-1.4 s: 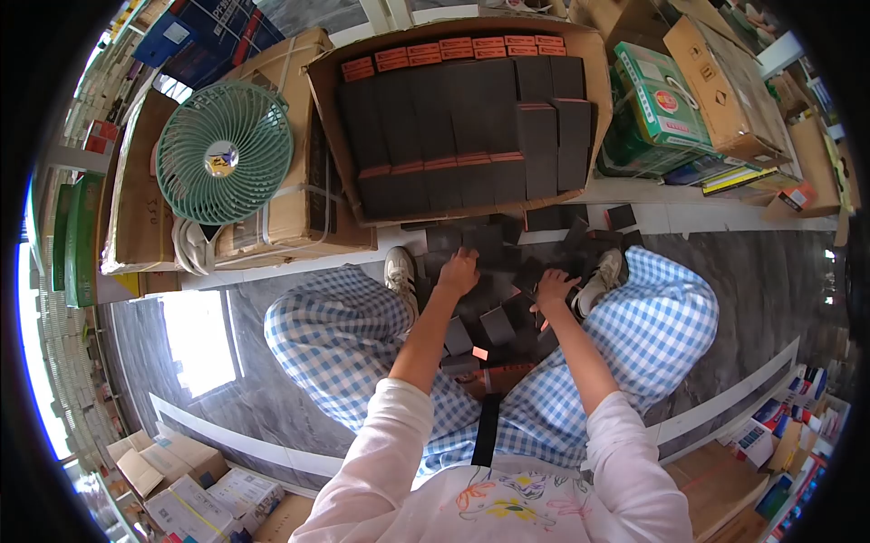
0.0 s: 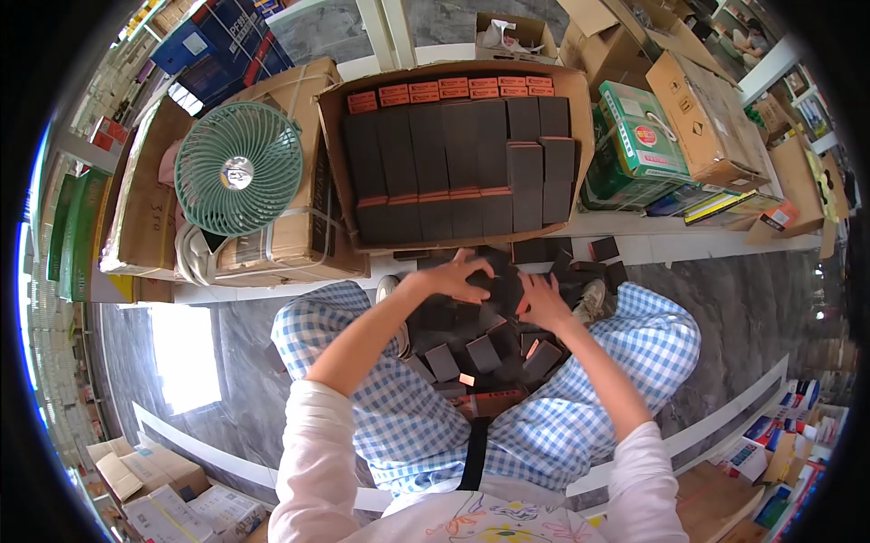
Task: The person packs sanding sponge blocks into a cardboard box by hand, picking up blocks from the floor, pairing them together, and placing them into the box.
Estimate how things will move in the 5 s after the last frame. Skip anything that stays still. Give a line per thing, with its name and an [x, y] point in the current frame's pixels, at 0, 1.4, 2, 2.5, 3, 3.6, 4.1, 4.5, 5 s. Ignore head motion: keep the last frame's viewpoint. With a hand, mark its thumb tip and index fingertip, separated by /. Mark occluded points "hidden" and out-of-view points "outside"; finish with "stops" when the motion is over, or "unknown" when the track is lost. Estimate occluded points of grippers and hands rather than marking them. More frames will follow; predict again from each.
black and orange sanding sponge block: [489, 266] [493, 186] [489, 196] [489, 195] [497, 209] [506, 217] [492, 212] [494, 219] [497, 221]
black and orange sanding sponge block: [511, 291] [563, 197] [554, 202] [541, 206] [568, 196] [564, 196] [577, 189] [552, 202] [555, 203]
left hand: [486, 302]/[490, 277] [488, 190]/[485, 174] [488, 195]/[483, 184] [484, 195]/[483, 185] [497, 219]/[497, 201] [499, 222]/[503, 208] [487, 209]/[491, 202] [490, 210]/[498, 202] [493, 217]/[495, 209]
right hand: [524, 320]/[524, 273] [548, 237]/[587, 193] [544, 240]/[577, 190] [540, 253]/[566, 191] [555, 233]/[585, 192] [554, 233]/[586, 194] [568, 227]/[599, 187] [549, 247]/[575, 195] [553, 245]/[579, 195]

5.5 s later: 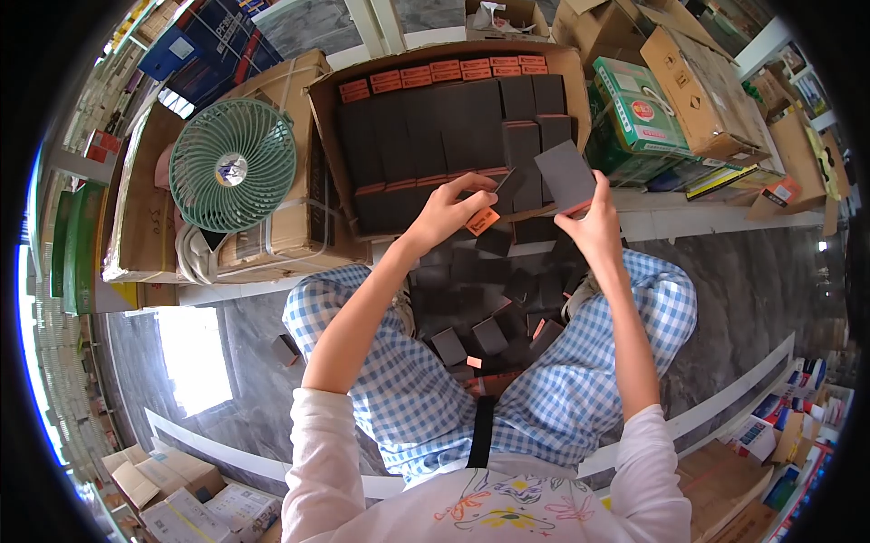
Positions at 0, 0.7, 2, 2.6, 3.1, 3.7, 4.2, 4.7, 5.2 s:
black and orange sanding sponge block: [498, 200] [499, 199] [529, 200] [513, 232] [506, 257] [517, 241] [516, 206] [526, 188] [517, 195]
black and orange sanding sponge block: [567, 176] [569, 181] [560, 247] [547, 277] [561, 265] [560, 267] [537, 226] [558, 196] [541, 202]
left hand: [492, 197]/[492, 190] [492, 199]/[495, 189] [508, 247]/[523, 213] [505, 263]/[517, 239] [511, 260]/[512, 247] [503, 242]/[513, 230] [516, 225]/[503, 205] [514, 236]/[507, 192] [518, 240]/[505, 188]
right hand: [561, 212]/[594, 170] [559, 215]/[588, 178] [591, 261]/[538, 256] [574, 291]/[530, 288] [538, 292]/[561, 281] [544, 291]/[557, 287] [529, 258]/[529, 254] [518, 255]/[520, 215] [521, 258]/[520, 200]

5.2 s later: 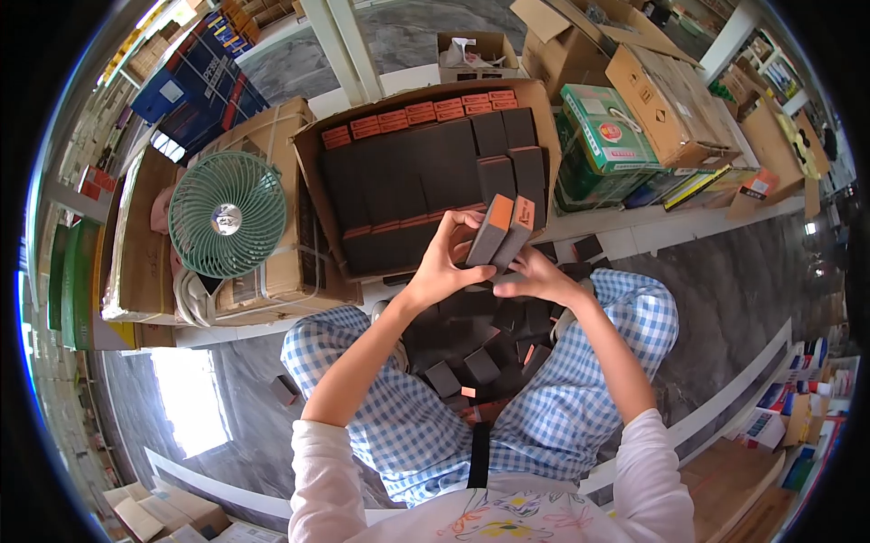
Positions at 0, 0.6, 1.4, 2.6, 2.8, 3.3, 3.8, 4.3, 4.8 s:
black and orange sanding sponge block: [489, 232] [466, 243] [478, 256] [464, 221] [487, 223] [502, 240] [503, 244] [492, 259] [499, 247]
black and orange sanding sponge block: [514, 235] [501, 256] [497, 260] [482, 225] [506, 229] [527, 246] [528, 241] [515, 256] [519, 246]
left hand: [494, 273]/[478, 227] [472, 231]/[469, 245] [478, 242]/[482, 249] [465, 233]/[461, 228] [487, 258]/[469, 225] [499, 281]/[486, 241] [496, 289]/[490, 247] [478, 263]/[483, 236] [488, 270]/[489, 238]
right hand: [498, 290]/[496, 235] [503, 280]/[509, 221] [504, 281]/[504, 226] [497, 264]/[524, 207] [514, 243]/[501, 228] [508, 249]/[510, 217] [507, 266]/[509, 223] [495, 293]/[509, 229] [497, 278]/[518, 218]

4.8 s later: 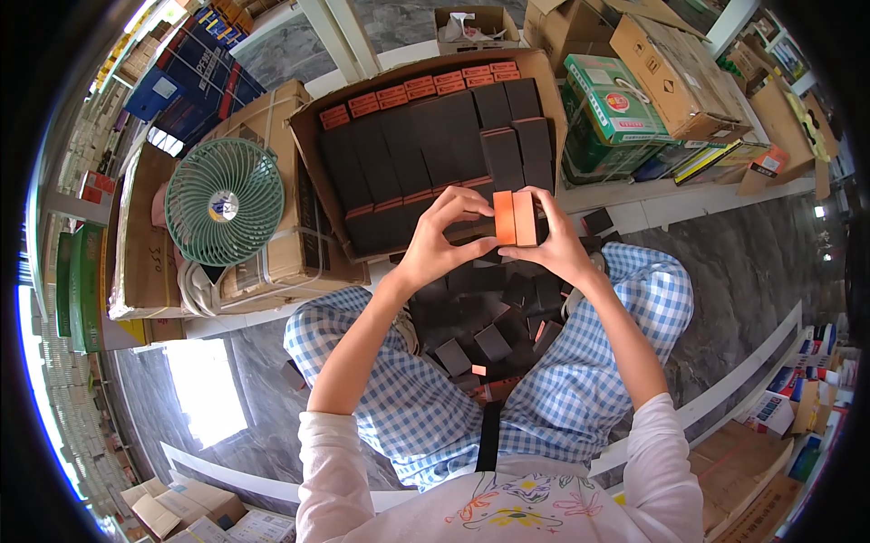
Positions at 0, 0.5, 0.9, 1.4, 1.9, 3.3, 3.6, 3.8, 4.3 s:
black and orange sanding sponge block: [504, 220] [503, 216] [501, 222] [490, 260] [493, 226] [462, 158] [470, 165] stops
black and orange sanding sponge block: [525, 219] [523, 216] [523, 219] [505, 243] [499, 196] hidden hidden hidden hidden
left hand: [493, 245]/[493, 211] [494, 238]/[496, 230] [463, 208]/[464, 192] [483, 278]/[502, 226] [482, 243]/[477, 185] [458, 167]/[440, 155] [466, 174]/[448, 161] [464, 170]/[443, 143] [459, 182]/[443, 137]
right hand: [504, 253]/[524, 190] [503, 247]/[527, 188] [500, 261]/[513, 199] [509, 298]/[491, 225] [513, 231]/[512, 206] [520, 227]/[519, 222] [514, 224]/[513, 218] [515, 212]/[514, 211] [517, 229]/[517, 222]

